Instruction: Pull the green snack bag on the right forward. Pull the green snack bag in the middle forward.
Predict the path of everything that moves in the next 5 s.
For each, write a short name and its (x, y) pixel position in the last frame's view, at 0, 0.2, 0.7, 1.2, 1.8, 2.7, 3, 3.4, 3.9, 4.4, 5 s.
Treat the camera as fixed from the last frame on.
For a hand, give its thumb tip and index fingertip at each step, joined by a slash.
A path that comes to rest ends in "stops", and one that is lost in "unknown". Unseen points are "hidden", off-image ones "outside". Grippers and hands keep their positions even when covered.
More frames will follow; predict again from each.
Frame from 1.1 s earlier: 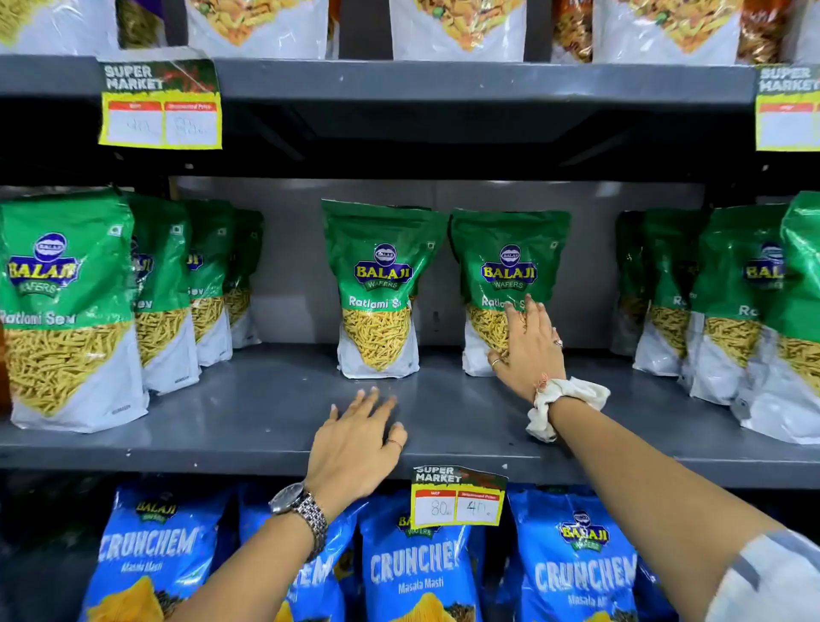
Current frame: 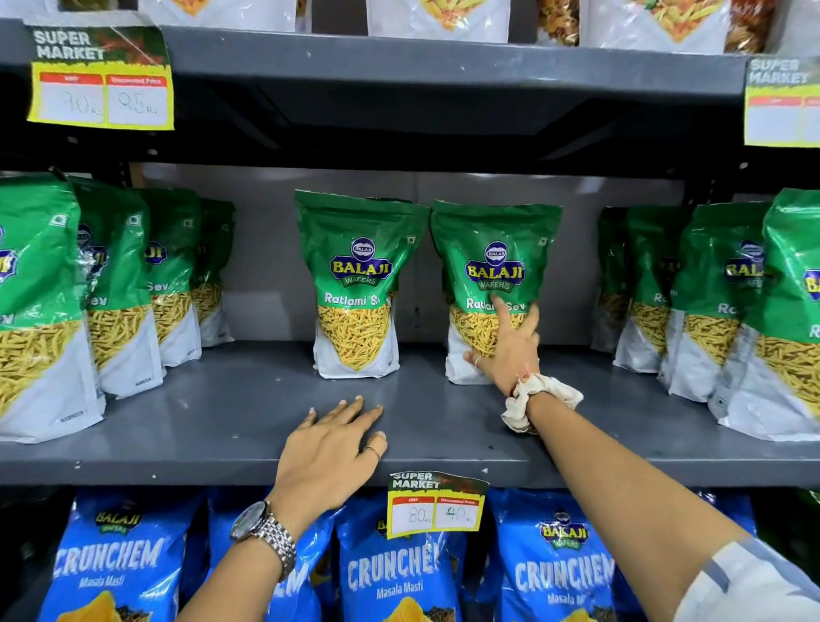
green Balaji Ratlami Sev bag: (493, 291) (503, 296) (532, 306) stops
green Balaji Ratlami Sev bag: (359, 285) (359, 285) (359, 285) (359, 285) (359, 285) (359, 285) (357, 283) (362, 285) (352, 291) (333, 305) (303, 314)
left hand: (380, 435)/(383, 397) (382, 428)/(382, 398) (381, 429)/(382, 399) (380, 428)/(382, 399) (379, 428)/(382, 399) (232, 421)/(253, 398) (208, 431)/(245, 397) (221, 431)/(246, 399) (222, 428)/(246, 399) (226, 426)/(245, 400) (210, 432)/(248, 399)
right hand: (467, 354)/(493, 296) (475, 364)/(503, 302) (500, 391)/(535, 315) (502, 394)/(539, 317) (504, 398)/(543, 318) (354, 339)/(376, 295) (316, 322)/(368, 277) (321, 338)/(364, 283) (317, 360)/(351, 285) (295, 384)/(336, 294) (266, 400)/(310, 300)

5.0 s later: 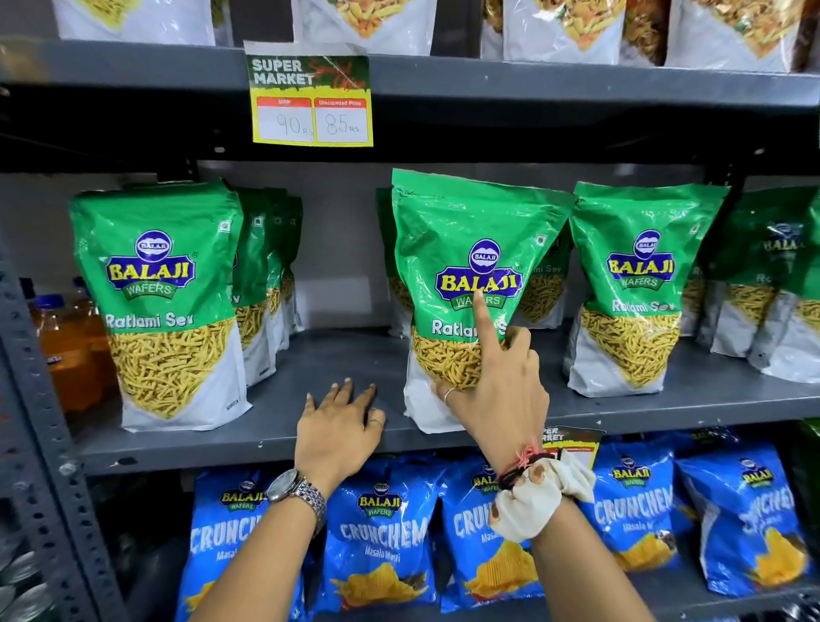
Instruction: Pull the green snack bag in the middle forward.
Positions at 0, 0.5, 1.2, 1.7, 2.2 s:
green Balaji Ratlami Sev bag: (473, 301) (471, 299) (473, 296) (461, 292) (454, 292)
right hand: (434, 376)/(479, 289) (428, 423)/(468, 361) (434, 391)/(469, 336) (422, 381)/(454, 330) (411, 381)/(443, 329)

